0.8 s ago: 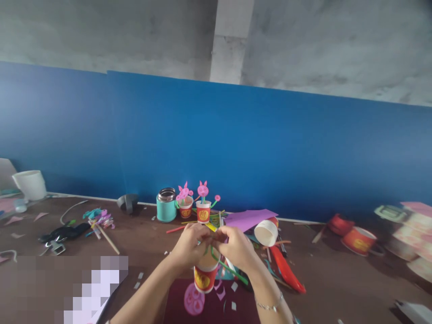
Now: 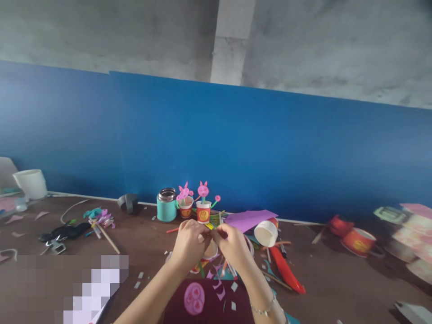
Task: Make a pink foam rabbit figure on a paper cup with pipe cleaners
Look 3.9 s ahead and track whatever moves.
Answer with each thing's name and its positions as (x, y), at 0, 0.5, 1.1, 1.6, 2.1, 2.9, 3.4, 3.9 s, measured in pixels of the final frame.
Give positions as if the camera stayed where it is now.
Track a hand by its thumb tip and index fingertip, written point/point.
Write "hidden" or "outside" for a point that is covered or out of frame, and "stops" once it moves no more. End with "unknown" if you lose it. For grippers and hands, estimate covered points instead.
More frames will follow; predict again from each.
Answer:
red paper cup with green pipe cleaners: (205, 257) (208, 251) (208, 251) (208, 251) (203, 252) (185, 233) stops
left hand: (209, 234)/(211, 239) (207, 234)/(211, 236) (209, 234)/(212, 236) (208, 235)/(211, 237) (205, 232)/(208, 233) (186, 214)/(186, 216) stops
right hand: (214, 232)/(214, 240) (212, 233)/(211, 241) (212, 233)/(212, 241) (212, 234)/(211, 240) (223, 231)/(222, 235) (202, 288)/(191, 282) (197, 298)/(186, 291) unknown

